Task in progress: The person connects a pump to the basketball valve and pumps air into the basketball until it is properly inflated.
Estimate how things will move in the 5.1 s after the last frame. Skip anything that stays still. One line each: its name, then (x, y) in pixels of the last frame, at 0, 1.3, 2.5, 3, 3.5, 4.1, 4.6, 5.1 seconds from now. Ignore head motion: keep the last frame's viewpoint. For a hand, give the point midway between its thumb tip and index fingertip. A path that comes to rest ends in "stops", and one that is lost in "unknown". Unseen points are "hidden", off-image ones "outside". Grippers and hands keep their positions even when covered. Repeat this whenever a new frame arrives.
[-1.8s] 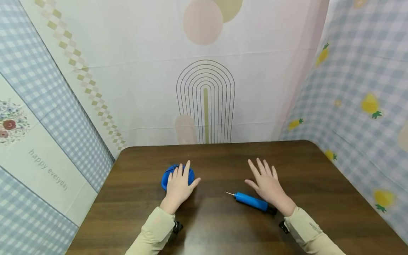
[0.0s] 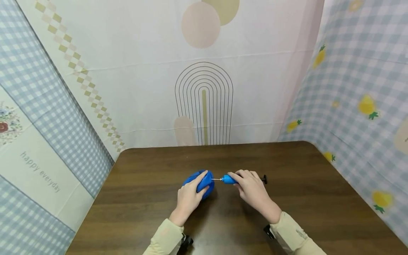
blue deflated basketball: (199, 184) (198, 189) (198, 188) (198, 189) (199, 189) (201, 190) (200, 187) (183, 177)
blue hand pump with black plunger: (238, 180) (235, 181) (231, 184) (229, 185) (229, 186) (230, 187) (231, 185) (217, 183)
left hand: (210, 179) (218, 185) (218, 187) (219, 187) (219, 188) (219, 188) (219, 187) (203, 178)
right hand: (233, 179) (229, 181) (225, 186) (223, 186) (219, 188) (220, 188) (224, 186) (229, 187)

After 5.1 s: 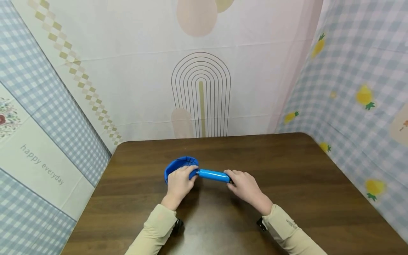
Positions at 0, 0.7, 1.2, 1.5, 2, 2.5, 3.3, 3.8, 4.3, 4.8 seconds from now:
blue deflated basketball: (181, 170) (176, 179) (180, 178) (178, 180) (177, 178) (174, 180) (174, 182) (178, 184) (171, 184) (176, 185)
left hand: (201, 171) (202, 178) (222, 180) (219, 179) (219, 176) (215, 176) (216, 177) (221, 178) (213, 177) (220, 180)
right hand: (227, 179) (222, 183) (224, 181) (239, 173) (238, 171) (228, 174) (233, 174) (233, 170) (244, 169) (228, 175)

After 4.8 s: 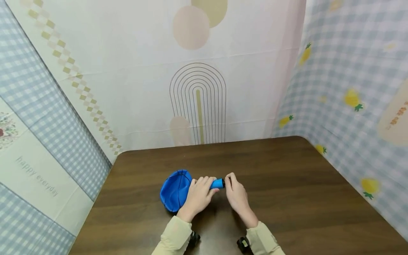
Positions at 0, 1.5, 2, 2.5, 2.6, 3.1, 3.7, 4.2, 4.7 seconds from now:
blue hand pump with black plunger: (214, 184) (216, 183) (211, 181) (216, 185) (214, 184) (216, 184) (216, 182) (209, 177) (211, 181)
right hand: (227, 178) (230, 177) (245, 173) (232, 181) (235, 179) (231, 181) (229, 179) (243, 173) (232, 178)

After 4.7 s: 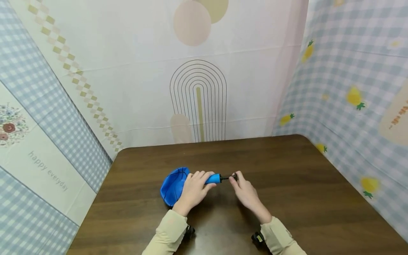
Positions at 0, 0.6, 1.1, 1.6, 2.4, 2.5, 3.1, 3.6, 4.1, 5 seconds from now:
right hand: (232, 176) (224, 173) (237, 175) unknown

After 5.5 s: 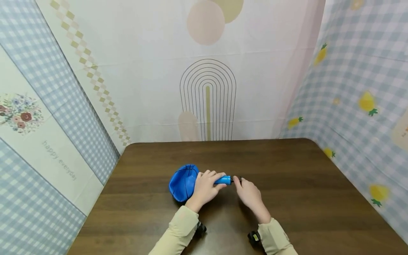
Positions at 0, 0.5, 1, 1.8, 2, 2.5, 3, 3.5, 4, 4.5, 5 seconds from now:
blue hand pump with black plunger: (221, 181) (213, 176) (218, 177) (215, 178) (220, 178) (215, 176) (215, 176) (222, 181) (219, 178) (213, 176) (219, 179)
right hand: (239, 179) (251, 179) (245, 181) (246, 175) (239, 173) (245, 171) (241, 169) (235, 176) (242, 171) (245, 171) (233, 175)

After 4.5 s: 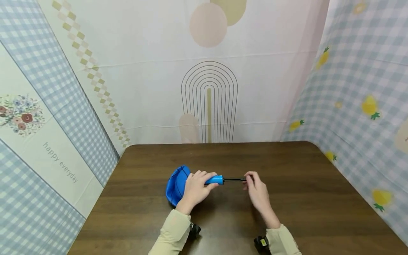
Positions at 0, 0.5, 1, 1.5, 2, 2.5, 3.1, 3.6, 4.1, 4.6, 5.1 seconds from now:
blue deflated basketball: (178, 186) (184, 187) (183, 178) (184, 180) (190, 182) (188, 182) (187, 181) (191, 182) (188, 181) (193, 182) (189, 181)
blue hand pump with black plunger: (214, 180) (219, 183) (218, 172) (218, 173) (222, 175) (218, 175) (216, 176) (224, 178) (217, 176) (225, 182) (217, 176)
left hand: (221, 179) (226, 182) (225, 171) (224, 172) (227, 173) (223, 174) (222, 175) (231, 177) (224, 175) (231, 179) (225, 176)
right hand: (246, 175) (233, 180) (250, 168) (245, 168) (237, 170) (253, 170) (245, 174) (239, 177) (251, 174) (242, 180) (253, 177)

